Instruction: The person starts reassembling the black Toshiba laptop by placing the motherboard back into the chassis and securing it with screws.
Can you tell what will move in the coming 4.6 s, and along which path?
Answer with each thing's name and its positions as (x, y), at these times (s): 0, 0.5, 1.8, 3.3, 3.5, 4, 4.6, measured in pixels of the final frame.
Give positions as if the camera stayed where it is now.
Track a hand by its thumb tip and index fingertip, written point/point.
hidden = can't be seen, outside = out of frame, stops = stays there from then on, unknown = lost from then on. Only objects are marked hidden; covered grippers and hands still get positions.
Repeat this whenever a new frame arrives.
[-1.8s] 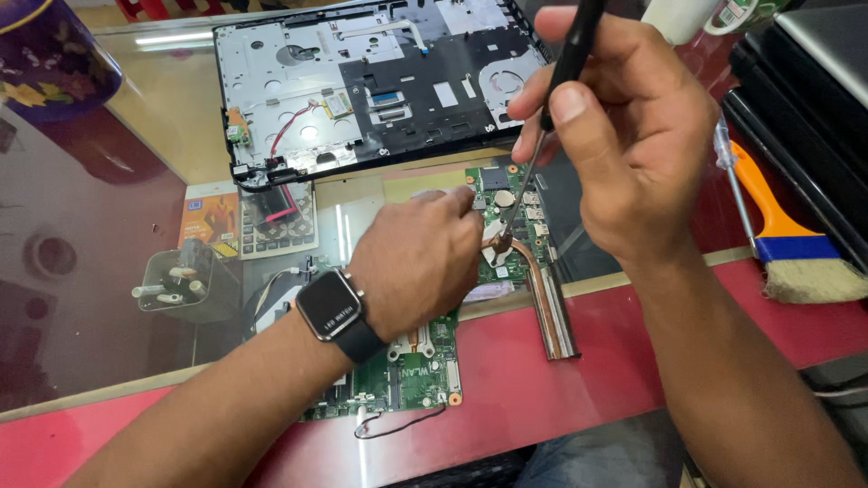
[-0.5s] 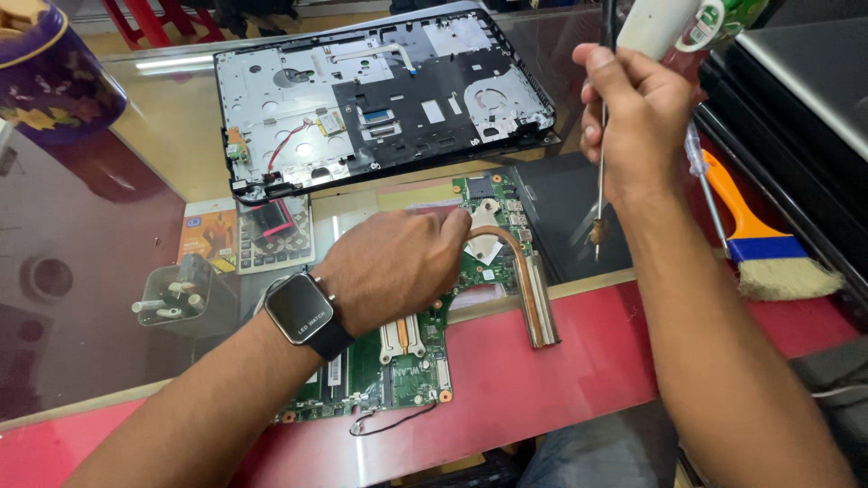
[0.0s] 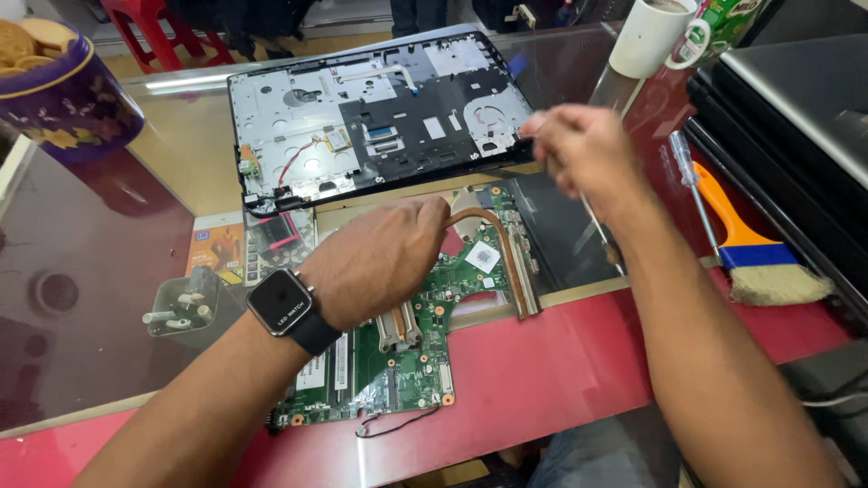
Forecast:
black screwdriver with blue cap: (583, 201) (532, 215) (514, 214) (566, 165) (590, 166) (624, 134) (597, 180)
copper heatsink with heat pipe: (468, 214) (460, 219) (407, 197) (169, 241) (126, 270) stops
left hand: (439, 243)/(433, 248) (448, 243)/(449, 215) (386, 223)/(407, 190) (132, 289)/(143, 251) (150, 266)/(144, 209) (393, 449)/(413, 280) (345, 384)/(372, 319)
right hand: (536, 132)/(523, 141) (479, 216)/(487, 220) (505, 268)/(512, 253) (517, 144)/(562, 174) (569, 105)/(569, 150) (631, 74)/(588, 108) (582, 135)/(568, 138)

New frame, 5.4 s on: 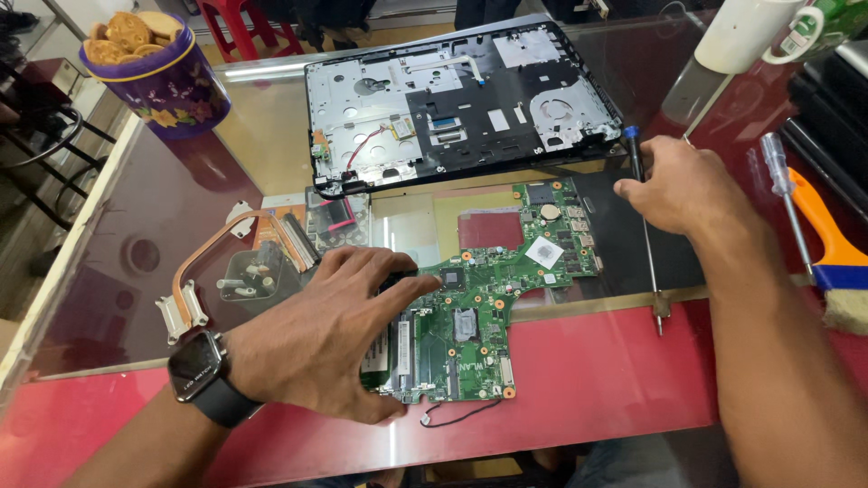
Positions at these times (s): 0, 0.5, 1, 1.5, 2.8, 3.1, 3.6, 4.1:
left hand: (404, 420)/(443, 288) (405, 442)/(436, 290) (462, 446)/(442, 375) (474, 433)/(440, 370) (494, 397)/(486, 403) (491, 433)/(447, 427) (465, 420)/(430, 420) (438, 423)/(430, 420)
right hand: (622, 190)/(643, 161) (627, 195)/(643, 201) (622, 192)/(663, 175) (523, 359)/(511, 343) (514, 400)/(509, 370) (513, 400)/(520, 384) (511, 409)/(515, 380) (504, 416)/(508, 387)

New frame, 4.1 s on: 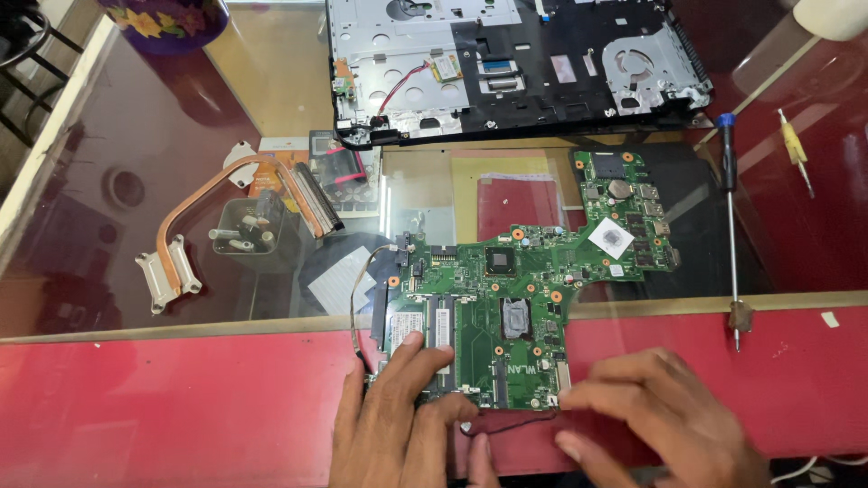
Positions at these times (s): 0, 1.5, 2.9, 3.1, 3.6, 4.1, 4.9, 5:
thin black wire with white connector: (511, 426) hidden (518, 419) (519, 422) (553, 425) (560, 427) (582, 404) (580, 397)
left hand: (478, 438)/(470, 435) (480, 419)/(479, 430) (476, 452)/(466, 445) (485, 450)/(481, 438) (510, 433)/(537, 463) (524, 409)/(563, 417) (555, 387)/(548, 377) (522, 367)/(529, 364)
right hand: (559, 438)/(567, 404) (504, 449)/(507, 449) (590, 450)/(590, 450) (670, 466)/(662, 438) (695, 417)/(683, 383) (639, 387)/(626, 359) (590, 394)/(588, 364) (598, 388)/(588, 358)

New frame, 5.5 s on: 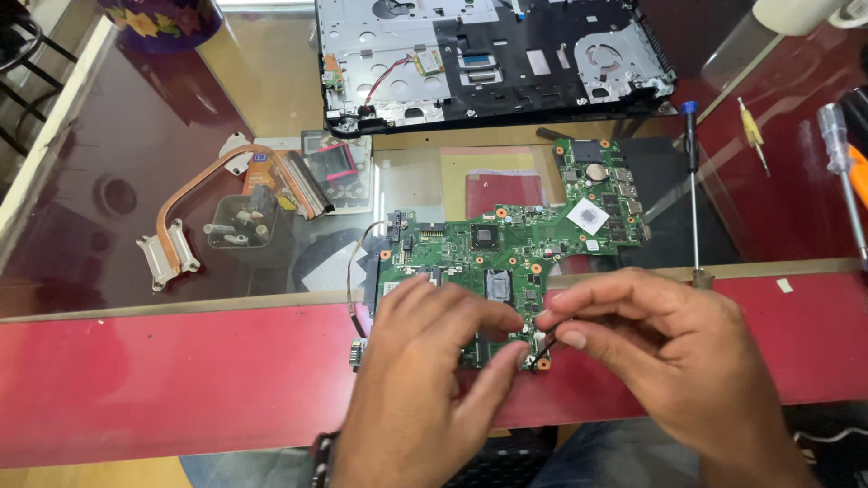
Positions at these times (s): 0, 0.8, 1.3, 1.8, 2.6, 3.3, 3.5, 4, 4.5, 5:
thin black wire with white connector: (548, 346) (572, 347) (566, 347) (567, 352) (561, 331) (557, 320) (555, 317) (552, 310) (547, 398) (545, 398)
left hand: (529, 355)/(516, 343) (523, 339)/(516, 333) (494, 365)/(484, 345) (493, 364)/(484, 344) (497, 363)/(485, 343) (497, 364)/(485, 344) (495, 366)/(484, 343) (494, 367)/(485, 348) (487, 377)/(485, 315) (469, 367)/(478, 315)
right hand: (563, 343)/(554, 316) (570, 323)/(568, 327) (560, 323)/(564, 334) (546, 331)/(569, 338) (540, 321)/(548, 323) (564, 372)/(518, 310) (579, 382)/(516, 317) (535, 345)/(526, 323) (572, 433)/(556, 435) (591, 436)/(597, 453)

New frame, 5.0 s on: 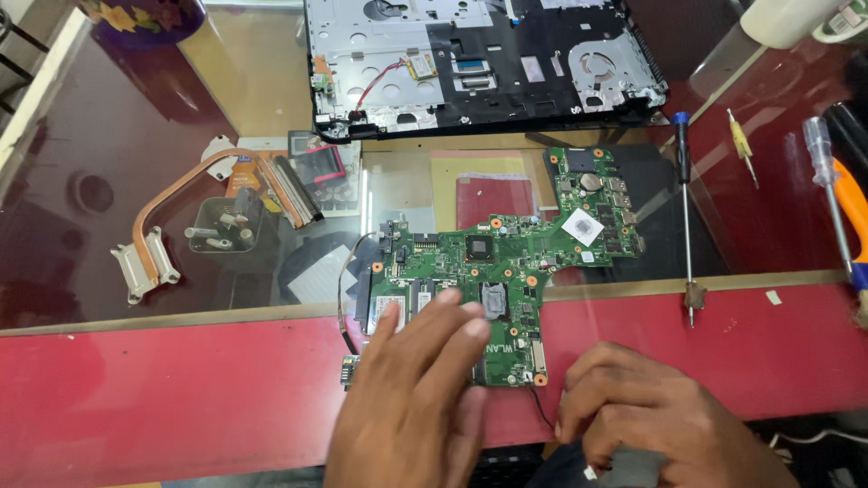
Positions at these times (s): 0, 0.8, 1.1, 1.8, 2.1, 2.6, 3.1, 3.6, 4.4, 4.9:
green laptop motherboard: (487, 270) (487, 270) (487, 270) (487, 270) (487, 270) (487, 270) (487, 270) (487, 270) (512, 275) (491, 283)
thin black wire with white connector: (545, 416) (568, 435) (556, 431) (521, 438) stops
thin gray cable with black ends: (338, 287) (338, 287) (368, 273) (417, 328) (442, 356) hidden hidden hidden hidden hidden
left hand: (471, 389)/(481, 336) (411, 417)/(358, 328) (397, 383)/(364, 302) (389, 373)/(376, 297) (397, 370)/(416, 361) (500, 339)/(490, 342) (488, 334)/(501, 339) (513, 315)/(503, 332) (491, 313)/(494, 335) (362, 247)/(345, 258)
right hand: (597, 463)/(601, 477) outside outside outside outside (576, 439)/(581, 436) (564, 419)/(570, 405) (560, 425)/(563, 407) (560, 457)/(567, 433) (562, 455)/(563, 431)

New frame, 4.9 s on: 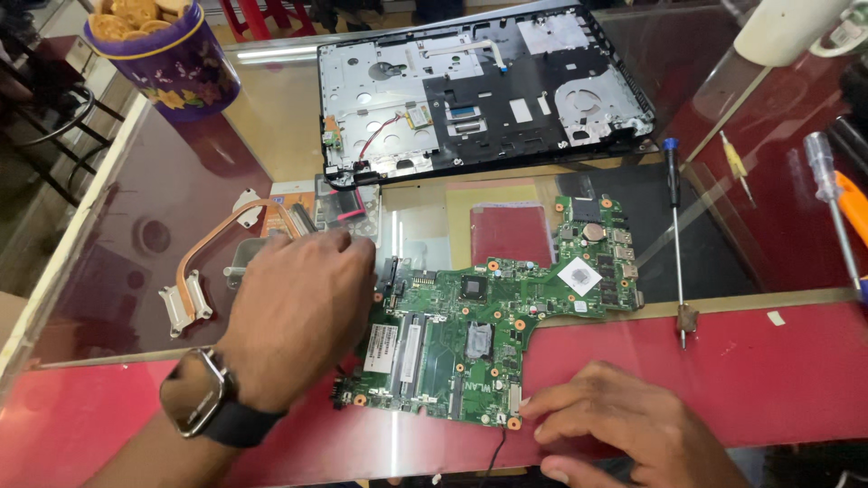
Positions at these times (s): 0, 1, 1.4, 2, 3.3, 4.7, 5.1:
thin black wire with white connector: (494, 458) (494, 458) (494, 458) (494, 458) (494, 458) hidden (461, 411)
thin gray cable with black ends: hidden hidden (332, 311) (332, 311) (294, 307) (265, 313) hidden
left hand: (361, 281)/(347, 291) (483, 226)/(479, 226) (299, 248)/(293, 271) (233, 295)/(235, 275) (324, 382)/(321, 379) (340, 403)/(326, 382) (344, 403)/(317, 398)
right hand: (541, 472)/(542, 449) (552, 472)/(547, 446) (549, 475)/(545, 449) (547, 475)/(543, 449) (509, 463)/(510, 419) (476, 432)/(496, 433) (481, 426)/(498, 437)

